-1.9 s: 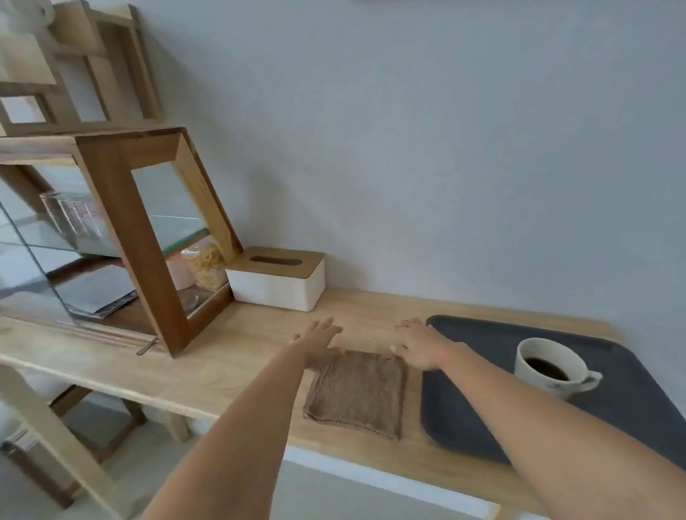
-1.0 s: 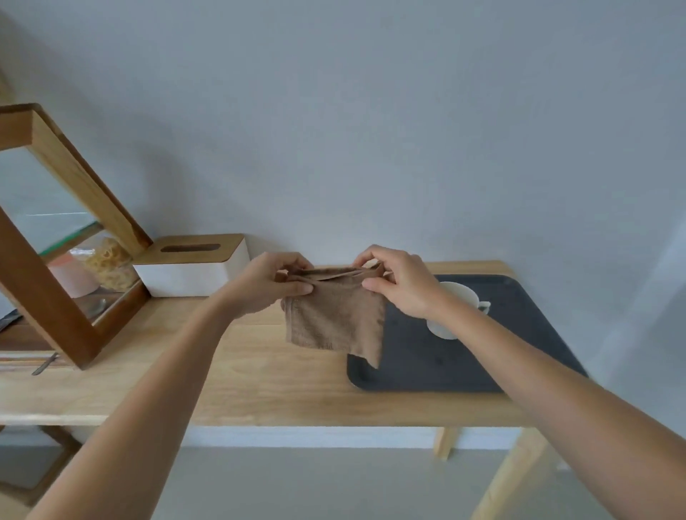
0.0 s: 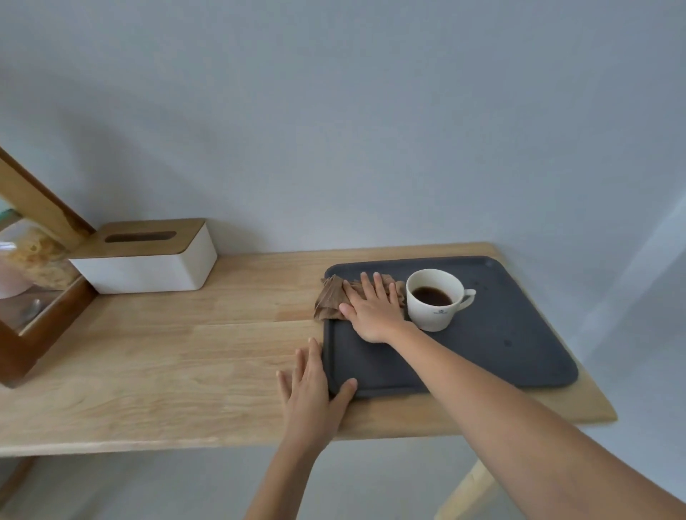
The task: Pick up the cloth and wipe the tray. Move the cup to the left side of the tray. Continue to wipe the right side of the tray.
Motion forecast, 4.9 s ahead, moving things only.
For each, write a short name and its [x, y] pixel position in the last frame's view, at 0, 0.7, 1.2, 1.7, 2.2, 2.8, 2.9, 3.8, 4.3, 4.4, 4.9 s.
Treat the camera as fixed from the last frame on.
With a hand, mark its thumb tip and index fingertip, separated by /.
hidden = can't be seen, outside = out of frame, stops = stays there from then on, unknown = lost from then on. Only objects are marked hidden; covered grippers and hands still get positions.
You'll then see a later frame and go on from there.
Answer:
brown cloth: [354, 297] [355, 294] [375, 344] [452, 359] [497, 361] [497, 361] [497, 361] [497, 361] [450, 326] [433, 308] [433, 303]
white coffee cup: [434, 299] [434, 299] [434, 299] [434, 299] [434, 299] [426, 288] [406, 281] [358, 272] stops
left hand: [349, 372]/[307, 334] [380, 389]/[316, 337] [382, 389]/[315, 341] [379, 388]/[315, 341] [391, 354]/[331, 314] [428, 302]/[408, 274] [406, 295]/[387, 268] [380, 336]/[337, 309] [397, 350]/[349, 313] [398, 350]/[349, 312] [394, 345]/[337, 321]
right hand: [345, 302]/[347, 279] [345, 303]/[344, 285] [383, 359]/[366, 339] [463, 371]/[446, 355] [518, 339]/[509, 306] [442, 307]/[446, 278] [422, 299]/[424, 272] [474, 333]/[458, 311] [426, 337]/[424, 306] [407, 316]/[408, 289] [426, 317]/[420, 295]

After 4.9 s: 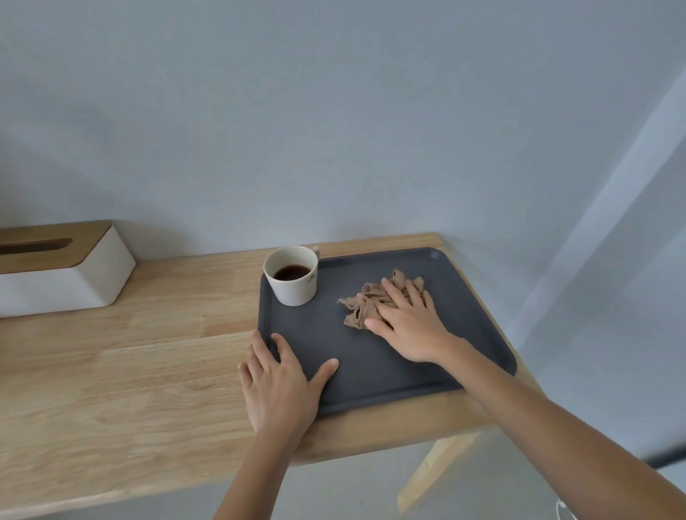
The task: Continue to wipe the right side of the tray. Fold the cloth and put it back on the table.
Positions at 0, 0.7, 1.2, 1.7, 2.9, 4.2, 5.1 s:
brown cloth: [381, 299] [405, 269] [410, 332] [418, 338] [410, 303] [245, 321] [173, 394]
left hand: [334, 355]/[273, 332] [334, 356]/[276, 328] [333, 352]/[277, 329] [383, 371]/[372, 331] [418, 337]/[383, 311] [178, 310]/[150, 312] [136, 444]/[139, 415]
right hand: [369, 319]/[363, 295] [392, 274]/[391, 259] [401, 359]/[391, 319] [455, 365]/[456, 365] [404, 286]/[398, 261] [239, 275]/[262, 262] [222, 402]/[231, 380]

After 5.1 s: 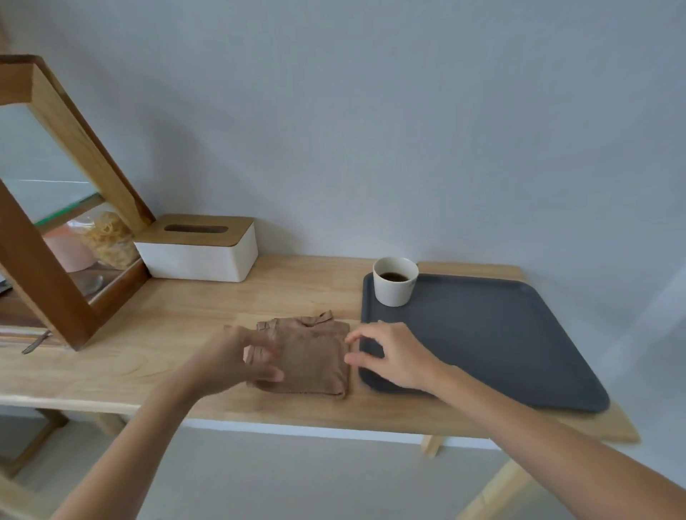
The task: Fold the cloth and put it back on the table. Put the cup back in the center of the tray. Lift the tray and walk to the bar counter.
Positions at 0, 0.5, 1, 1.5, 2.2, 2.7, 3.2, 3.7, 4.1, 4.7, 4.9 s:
white coffee cup: [394, 281] [395, 279] [440, 285] [468, 309] outside stops
dark gray tray: [477, 338] [477, 338] [477, 338] [477, 338] [469, 343] [629, 392] outside outside outside outside outside
left hand: [281, 377]/[280, 359] [392, 302]/[379, 281] [432, 304]/[423, 279] [456, 330]/[449, 302] [376, 306]/[373, 311] [514, 307]/[512, 308] outside outside outside outside outside
right hand: [345, 360]/[347, 348] [404, 301]/[411, 278] [447, 309]/[458, 288] [470, 335]/[486, 313] [582, 351]/[574, 340] outside unknown

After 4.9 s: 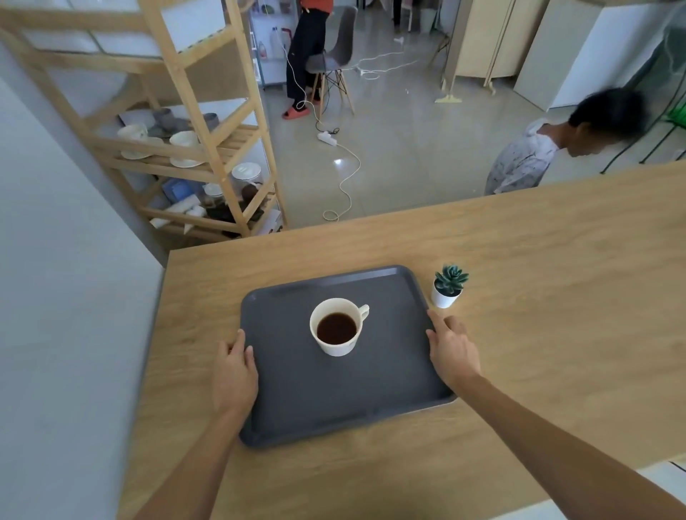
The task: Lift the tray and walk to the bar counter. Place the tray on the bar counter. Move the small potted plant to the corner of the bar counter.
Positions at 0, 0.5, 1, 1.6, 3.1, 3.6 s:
small succulent in white pot: [448, 286] [448, 286] [448, 286] [450, 287] [168, 247] [168, 277]
left hand: [247, 349]/[239, 333] [309, 351]/[318, 334] [302, 343]/[306, 328] [439, 284]/[443, 285] [152, 252]/[165, 250] [218, 292]/[228, 298]
right hand: [431, 334]/[432, 315] [386, 326]/[368, 305] [392, 339]/[377, 315] [469, 295]/[455, 288] [202, 263]/[206, 241] [332, 262]/[323, 238]

